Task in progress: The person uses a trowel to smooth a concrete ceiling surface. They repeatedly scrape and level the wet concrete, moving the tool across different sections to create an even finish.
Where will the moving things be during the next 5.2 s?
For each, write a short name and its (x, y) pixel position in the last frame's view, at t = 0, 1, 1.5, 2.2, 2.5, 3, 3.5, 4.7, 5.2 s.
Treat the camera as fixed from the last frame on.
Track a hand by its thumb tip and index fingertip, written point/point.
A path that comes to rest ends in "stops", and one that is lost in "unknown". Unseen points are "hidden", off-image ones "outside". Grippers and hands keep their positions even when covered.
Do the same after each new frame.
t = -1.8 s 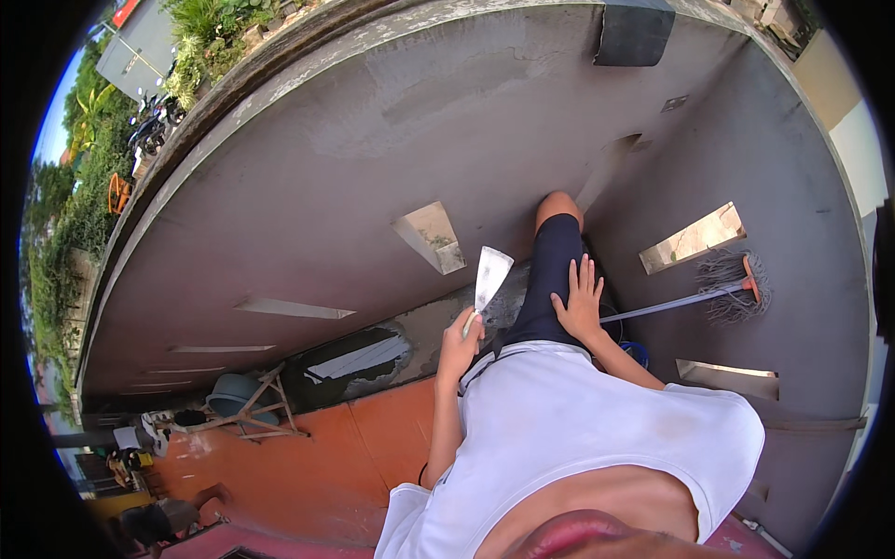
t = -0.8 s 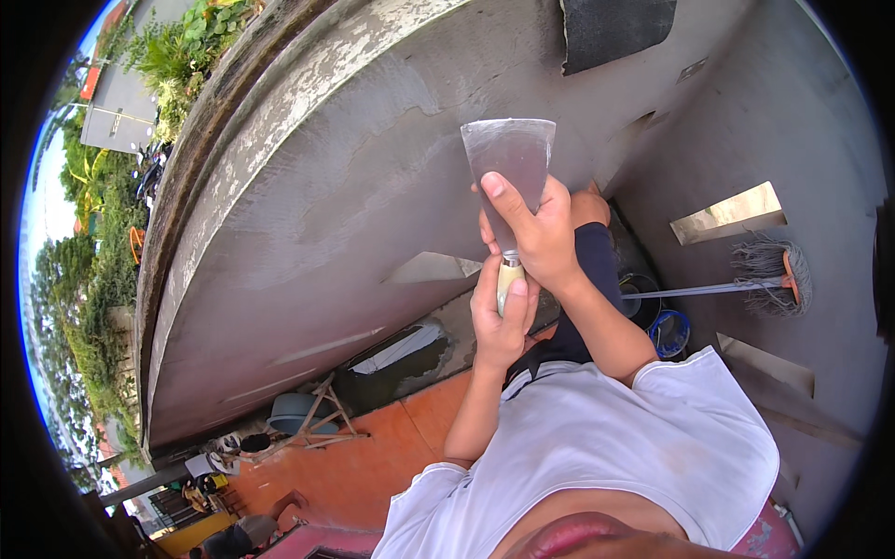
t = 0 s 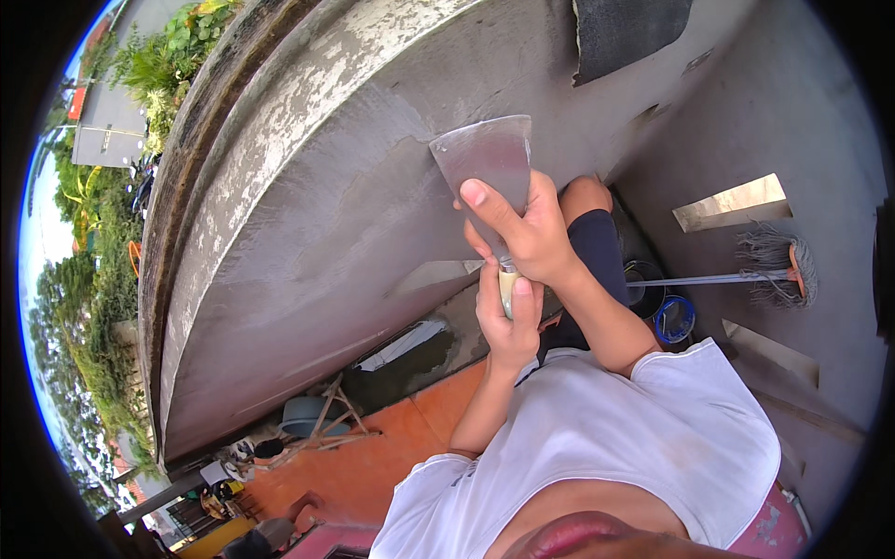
metal putty knife with cream handle: (495, 210) (474, 213) (488, 217) (500, 213) (499, 215) (494, 215) (494, 215) (481, 193) (508, 209)
left hand: (520, 281)/(513, 254) (490, 291)/(478, 260) (506, 290)/(499, 264) (518, 284)/(517, 258) (515, 285)/(512, 256) (495, 291)/(490, 255) (487, 292)/(485, 247) (500, 284)/(501, 251) (529, 280)/(538, 268)
right hand: (466, 186)/(467, 207) (454, 171)/(439, 203) (466, 184)/(461, 206) (475, 178)/(470, 200) (475, 185)/(468, 203) (467, 187)/(465, 210) (463, 192)/(459, 204) (448, 162)/(443, 187) (472, 160)/(469, 188)

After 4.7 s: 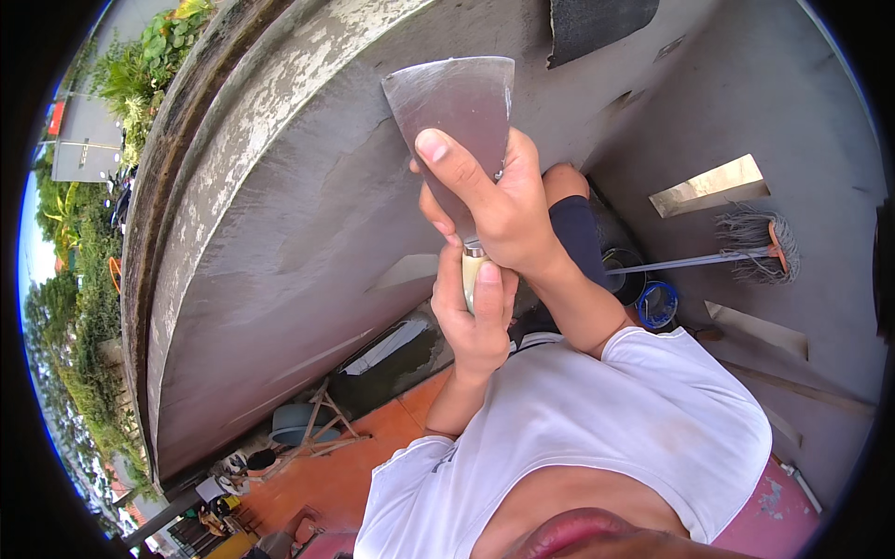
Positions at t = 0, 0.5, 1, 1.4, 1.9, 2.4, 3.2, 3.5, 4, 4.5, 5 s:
metal putty knife with cream handle: (461, 173) (489, 187) (490, 178) (488, 179) (470, 150) (489, 166) (494, 186) (491, 174) (494, 174) (489, 163) (496, 172)
left hand: (484, 264)/(483, 233) (513, 258)/(522, 248) (520, 251)/(529, 238) (519, 253)/(530, 243) (496, 235)/(514, 220) (506, 248)/(515, 228) (511, 257)/(524, 243) (510, 252)/(523, 250) (523, 249)/(538, 243) (517, 243)/(531, 235) (527, 250)/(538, 244)
right hand: (429, 141)/(424, 168) (453, 138)/(450, 168) (445, 124)/(449, 156) (443, 126)/(447, 161) (418, 94)/(423, 138) (451, 129)/(448, 154) (460, 136)/(456, 166) (457, 120)/(455, 157) (450, 124)/(451, 153) (445, 111)/(447, 149) (457, 120)/(456, 155)

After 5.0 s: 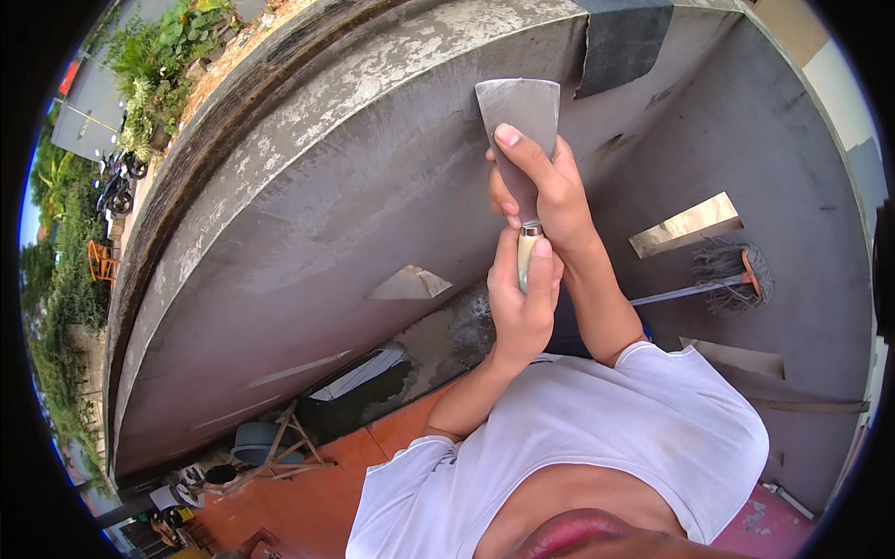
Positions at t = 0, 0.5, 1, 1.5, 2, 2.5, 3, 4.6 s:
metal putty knife with cream handle: (524, 175) (530, 159) (522, 151) (543, 203) (459, 340) (415, 375) (391, 384) (393, 245)
left hand: (542, 243)/(548, 244) (544, 233)/(548, 228) (539, 227)/(544, 223) (533, 276)/(538, 245) (457, 382)/(458, 365) (427, 412)/(429, 390) (430, 405)/(417, 374) (380, 226)/(380, 185)
right hand: (506, 125)/(493, 157) (513, 106)/(496, 143) (501, 99)/(487, 136) (547, 132)/(515, 156) (445, 125)/(501, 56) (421, 159)/(439, 87) (460, 413)/(435, 353) (453, 278)/(415, 239)

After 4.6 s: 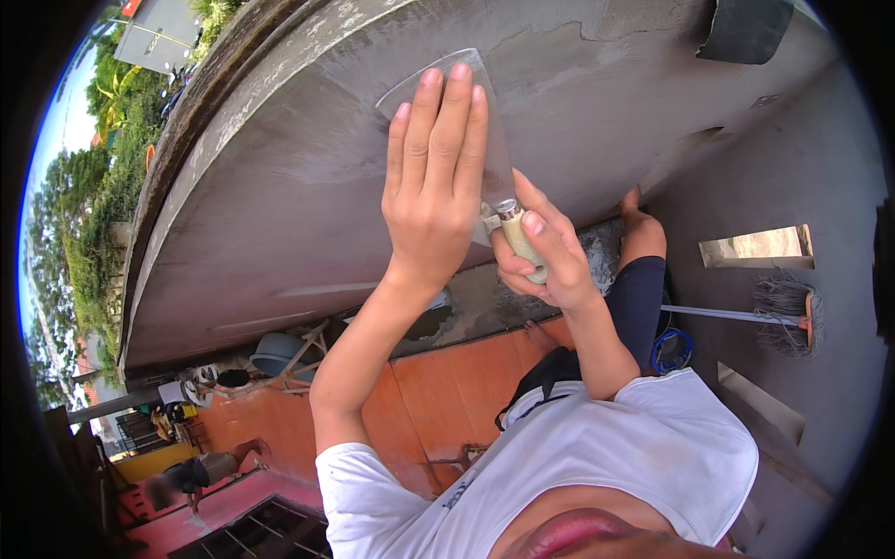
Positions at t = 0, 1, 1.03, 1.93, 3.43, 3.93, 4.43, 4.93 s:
metal putty knife with cream handle: (473, 161) (462, 176) (464, 173) (502, 143) (517, 124) (533, 128) (552, 128) (541, 115)
left hand: (462, 137)/(472, 89) (457, 141)/(462, 107) (463, 143)/(468, 109) (504, 109)/(515, 74) (532, 80)/(539, 45) (514, 126)/(529, 89) (543, 123)/(552, 88) (525, 107)/(533, 66)
right hand: (531, 215)/(498, 162) (516, 234)/(476, 184) (519, 236)/(480, 186) (555, 205)/(505, 157) (572, 193)/(524, 140) (574, 207)/(519, 160) (588, 204)/(534, 154) (589, 194)/(536, 142)

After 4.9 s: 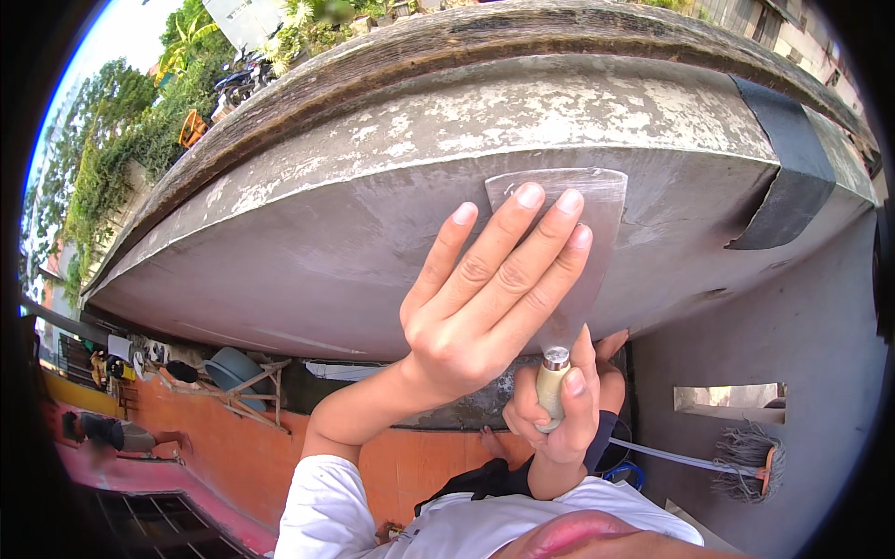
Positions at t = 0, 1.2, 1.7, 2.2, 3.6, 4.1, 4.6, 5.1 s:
metal putty knife with cream handle: (559, 282) (672, 261) (714, 234) (670, 228) (442, 463) (425, 424) (546, 339) (485, 313)
left hand: (547, 276)/(569, 236) (626, 308)/(655, 249) (699, 325)/(697, 206) (677, 302)/(630, 192) (392, 444)/(423, 424) (418, 447)/(413, 408) (557, 382)/(513, 304) (509, 358)/(446, 293)
right hand: (579, 368)/(545, 298) (703, 312)/(683, 247) (757, 294)/(729, 217) (715, 298)/(684, 212) (437, 485)/(439, 453) (431, 446)/(429, 416) (560, 358)/(543, 311) (499, 333)/(491, 298)

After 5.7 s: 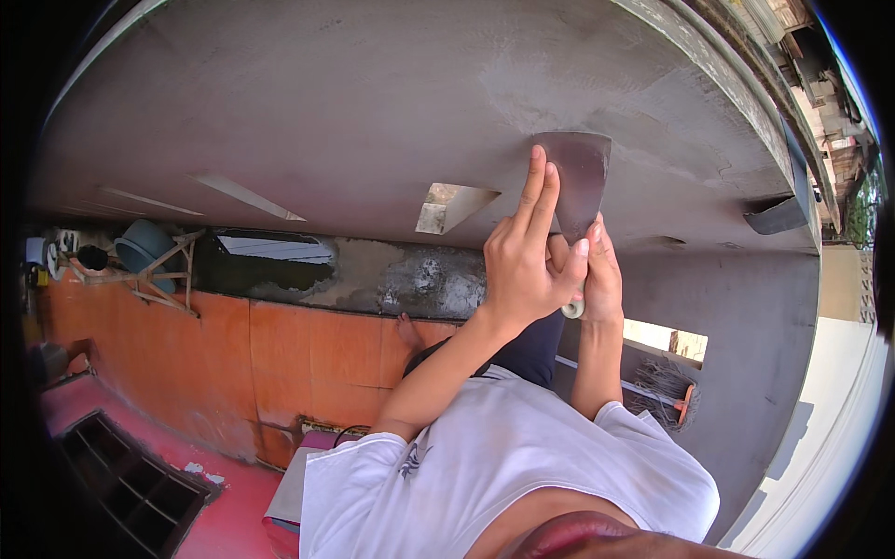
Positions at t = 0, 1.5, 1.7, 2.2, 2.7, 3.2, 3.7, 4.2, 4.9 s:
metal putty knife with cream handle: (575, 214) (566, 210) (565, 210) (537, 192) (520, 175) (515, 183) (512, 181) stops
left hand: (575, 242)/(545, 163) (579, 235)/(541, 156) (575, 236)/(536, 154) (550, 223)/(507, 138) (534, 209)/(487, 117) (526, 221)/(483, 120) (529, 216)/(483, 118) (523, 219)/(484, 113) (514, 217)/(478, 115)
right hand: (603, 223)/(560, 190) (588, 215)/(556, 185) (585, 211)/(551, 182) (567, 205)/(522, 170) (555, 196)/(505, 161) (546, 199)/(496, 181) (544, 192)/(500, 159) (541, 196)/(496, 166) (541, 206)/(481, 164)

